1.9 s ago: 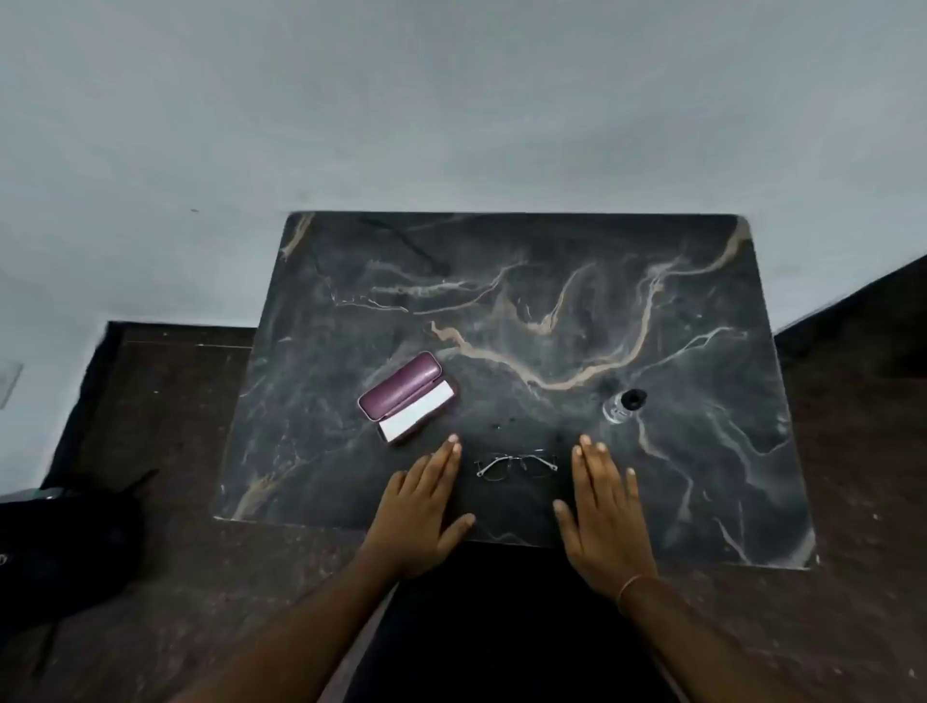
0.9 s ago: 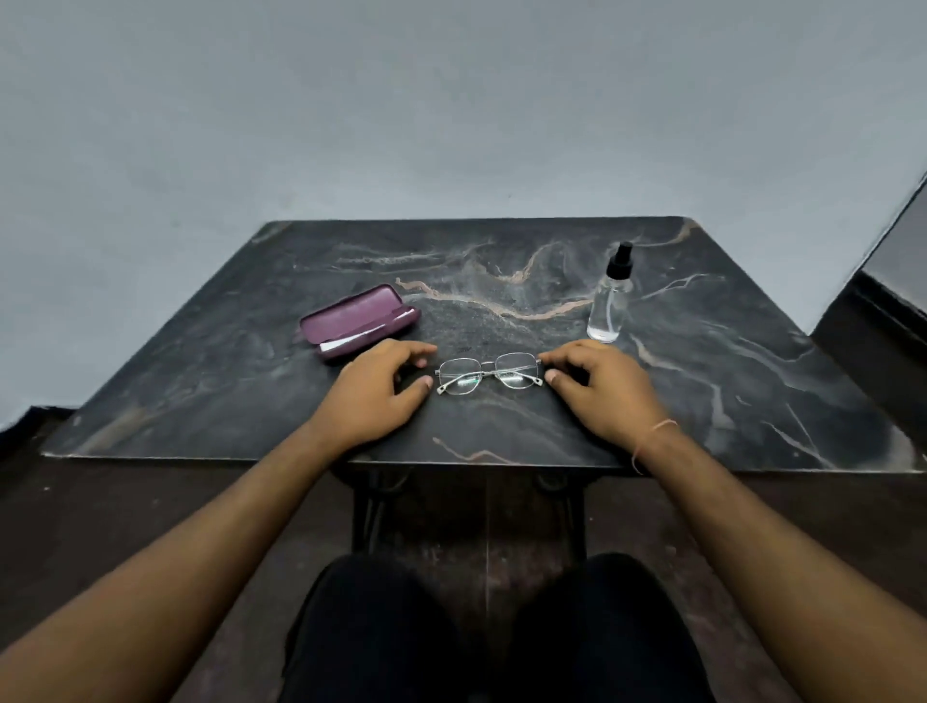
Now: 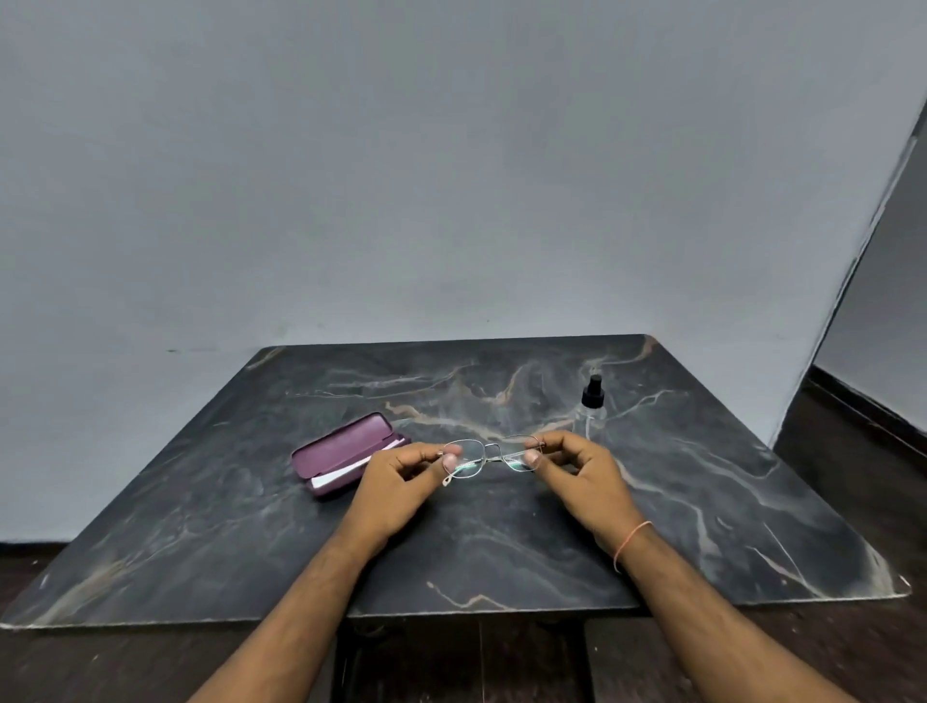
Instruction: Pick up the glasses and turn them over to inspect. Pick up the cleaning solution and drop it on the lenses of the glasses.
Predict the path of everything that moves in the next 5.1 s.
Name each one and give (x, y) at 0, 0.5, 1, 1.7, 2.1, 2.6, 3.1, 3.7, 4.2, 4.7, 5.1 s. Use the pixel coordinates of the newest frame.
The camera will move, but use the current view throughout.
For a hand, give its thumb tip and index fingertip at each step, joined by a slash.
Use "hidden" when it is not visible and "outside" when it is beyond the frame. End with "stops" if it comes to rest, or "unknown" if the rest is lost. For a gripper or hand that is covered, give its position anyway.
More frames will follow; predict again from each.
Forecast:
thin metal-framed glasses: (490, 455) (489, 462) (492, 456) (498, 453) (504, 453) (501, 450) (500, 444) (492, 438) stops
clear spray bottle with black nozzle: (591, 416) (591, 416) (591, 416) (591, 416) (591, 416) (591, 416) (588, 420) (557, 470) (551, 473) (541, 481) (501, 496)
left hand: (452, 459)/(460, 448) (444, 456)/(455, 440) (437, 455)/(454, 427) (446, 462)/(465, 439) (450, 462)/(459, 472) (444, 452)/(451, 460) (446, 453)/(451, 461) (434, 448)/(442, 456) stops
right hand: (525, 456)/(524, 446) (529, 455)/(525, 446) (532, 452)/(529, 440) (545, 447)/(543, 432) (548, 443)/(547, 431) (556, 447)/(576, 414) (570, 415)/(608, 367) (532, 465)/(554, 406) (529, 467)/(544, 413) (518, 478)/(535, 415) (475, 495)/(487, 432)

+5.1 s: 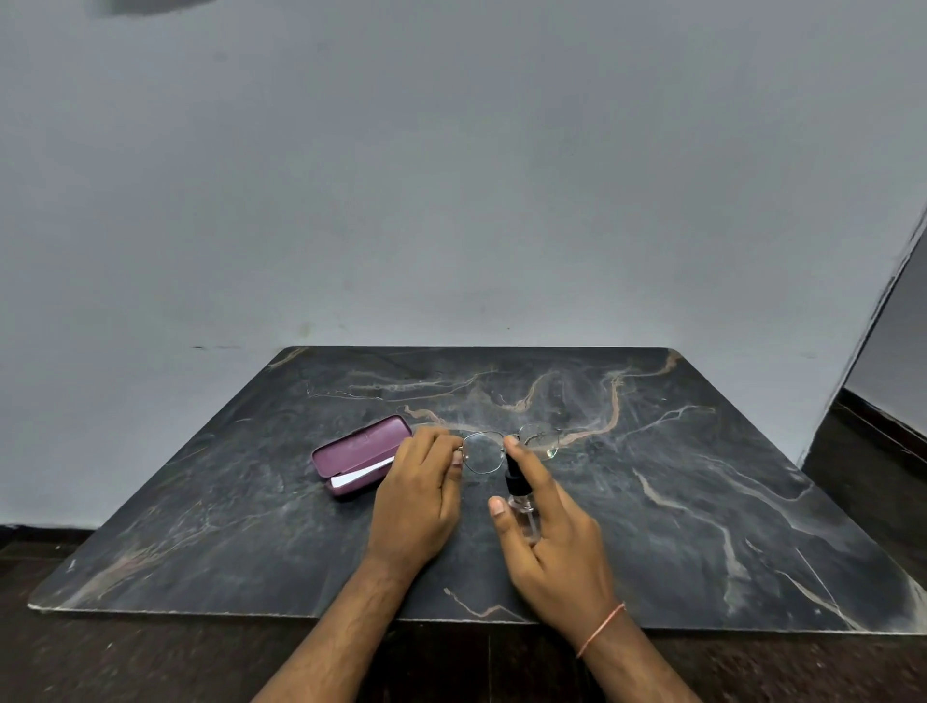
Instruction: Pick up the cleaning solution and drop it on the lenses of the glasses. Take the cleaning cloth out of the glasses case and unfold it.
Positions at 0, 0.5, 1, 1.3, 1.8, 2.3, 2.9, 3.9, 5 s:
clear spray bottle with black nozzle: (523, 504) (527, 501) (524, 505) (536, 553) (496, 526) (517, 528) (547, 509) (625, 433) (618, 437)
right hand: (497, 502)/(511, 438) (501, 497)/(513, 433) (498, 497)/(510, 437) (524, 495)/(527, 459) (487, 471)/(472, 519) (517, 482)/(501, 509) (552, 471)/(539, 493) (617, 419)/(632, 396) (574, 452)/(553, 429)

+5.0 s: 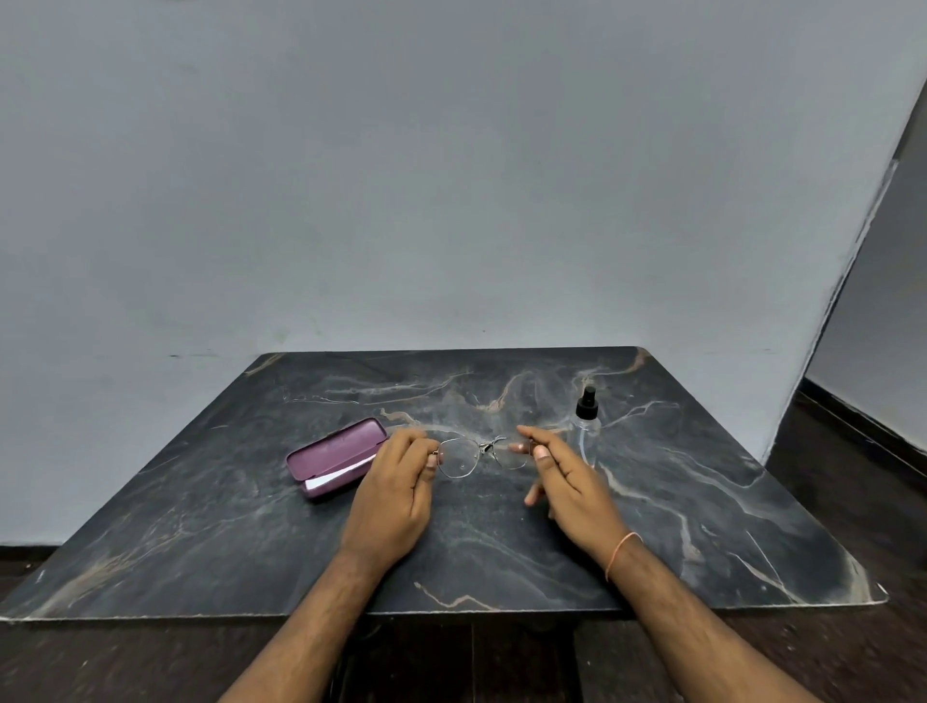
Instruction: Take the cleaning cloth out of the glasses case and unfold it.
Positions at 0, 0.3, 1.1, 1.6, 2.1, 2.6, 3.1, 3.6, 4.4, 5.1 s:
thin metal-framed glasses: (485, 449) (486, 459) (480, 495) (471, 484) stops
white cleaning cloth: (339, 474) (339, 474) (339, 474) (339, 474) (339, 474) (339, 474) (327, 481) (326, 482) (435, 513) (462, 520)
left hand: (431, 452)/(438, 463) (432, 465)/(442, 466) (424, 496)/(437, 471) (340, 472)/(335, 449) (329, 474)/(305, 461) (336, 482)/(310, 462) (341, 485)/(313, 465) (343, 488)/(313, 465) (331, 473)/(314, 466) (453, 504)/(453, 494)
right hand: (539, 447)/(518, 425) (538, 452)/(517, 447) (531, 482)/(516, 469) (528, 481)/(514, 461) (532, 474)/(524, 444) (407, 434)/(405, 433) (361, 466)/(379, 455) (362, 474)/(373, 453) (465, 503)/(468, 504) (476, 512)/(481, 510)

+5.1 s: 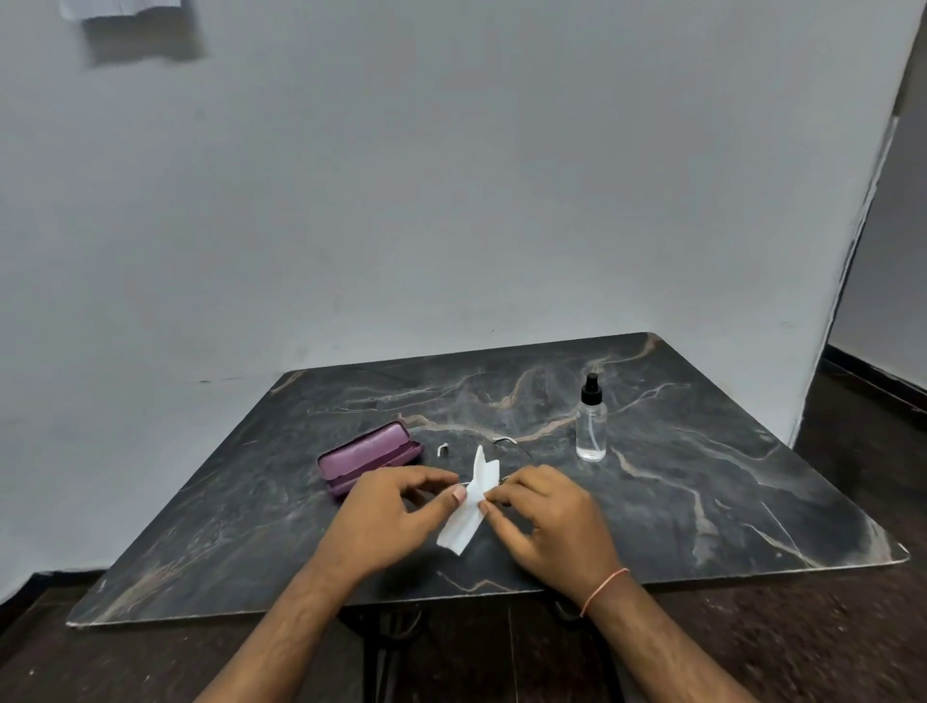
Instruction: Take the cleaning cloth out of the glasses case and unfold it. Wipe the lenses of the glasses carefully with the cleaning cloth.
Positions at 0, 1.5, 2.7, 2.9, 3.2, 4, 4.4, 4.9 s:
thin metal-framed glasses: (490, 475) (490, 475) (490, 475) (490, 475) (490, 475) (490, 477) (488, 431) (489, 432)
white cleaning cloth: (471, 506) (448, 506) (465, 499) (464, 498) (502, 480) (527, 477) (522, 470) (482, 449)
left hand: (464, 492)/(464, 484) (439, 490)/(445, 483) (458, 501)/(451, 497) (451, 500)/(454, 501) (416, 481)/(426, 481) (448, 485)/(452, 479) (454, 456)/(455, 451) (456, 456)/(458, 452)
right hand: (488, 500)/(493, 498) (470, 487)/(460, 464) (472, 497)/(466, 478) (464, 491)/(462, 473) (501, 470)/(496, 463) (527, 463)/(524, 456) (524, 460)/(522, 445) (491, 461)/(486, 444)

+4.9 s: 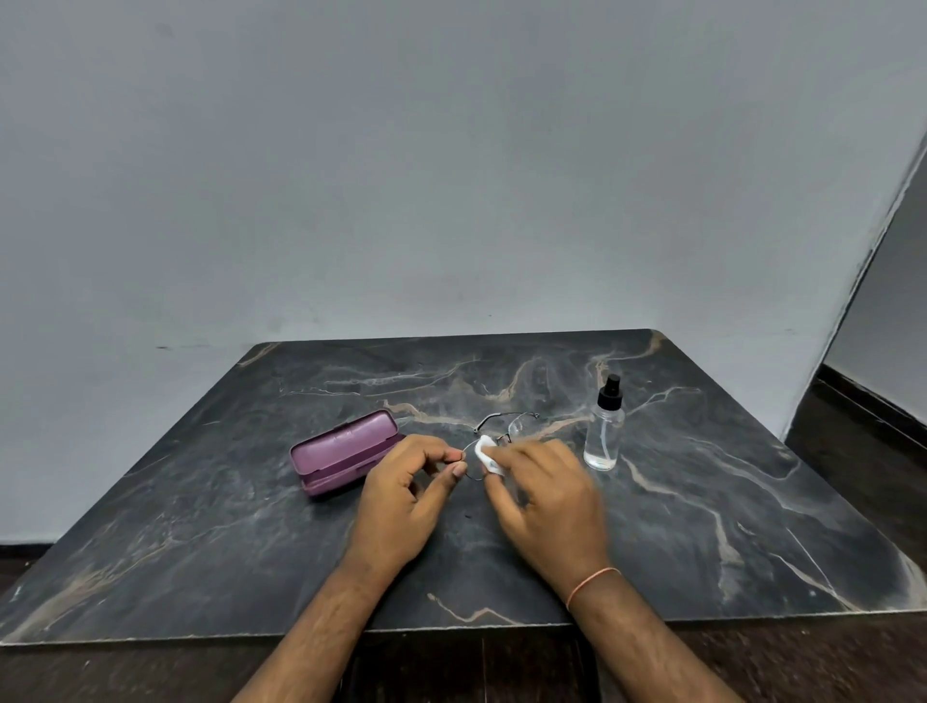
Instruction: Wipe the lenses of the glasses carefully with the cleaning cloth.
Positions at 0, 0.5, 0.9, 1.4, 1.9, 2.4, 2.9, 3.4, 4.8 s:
thin metal-framed glasses: (500, 436) (498, 441) (506, 443) (501, 440) (499, 439) (496, 444) (492, 435) (487, 431) (467, 435)
white cleaning cloth: (488, 455) (473, 460) (469, 461) (485, 455) (483, 456) (471, 464) (503, 480) (481, 474) (482, 475)
left hand: (457, 461)/(459, 455) (454, 462)/(459, 455) (456, 462)/(462, 455) (445, 453)/(450, 449) (443, 450)/(449, 446) (451, 457)/(455, 454) (442, 449)/(448, 447) (442, 450)/(444, 418) (470, 475)/(453, 428)
right hand: (497, 468)/(493, 449) (485, 476)/(476, 452) (484, 478)/(474, 454) (491, 471)/(487, 456) (492, 472)/(486, 455) (482, 477)/(473, 457) (505, 456)/(498, 458) (481, 458)/(466, 449) (483, 459)/(461, 448)

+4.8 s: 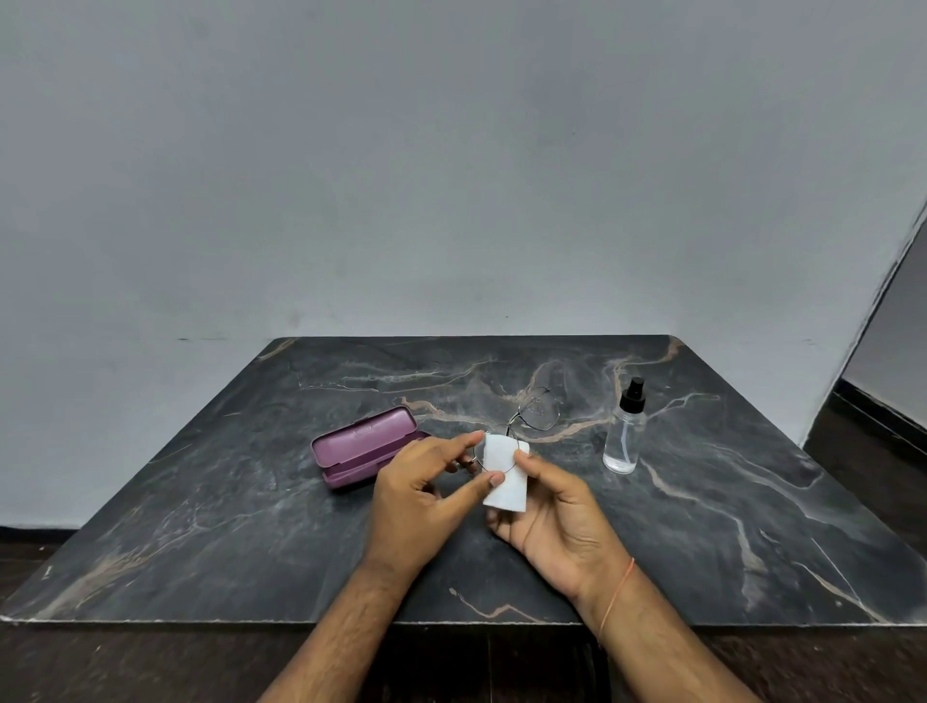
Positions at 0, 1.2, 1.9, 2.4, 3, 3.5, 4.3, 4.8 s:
white cleaning cloth: (505, 473) (508, 474) (501, 483) (507, 478) (503, 478) (496, 483) (495, 460) (508, 451)
left hand: (494, 472)/(478, 425) (491, 468)/(480, 424) (491, 467)/(481, 426) (478, 460)/(471, 417) (490, 466)/(471, 414) (485, 465)/(467, 415) (488, 479)/(487, 428) (498, 480)/(492, 430)
right hand: (507, 457)/(484, 445) (521, 445)/(491, 443) (511, 444)/(477, 452) (506, 455)/(484, 451) (508, 454)/(479, 448) (497, 460)/(467, 456) (504, 476)/(498, 454) (522, 465)/(513, 439)

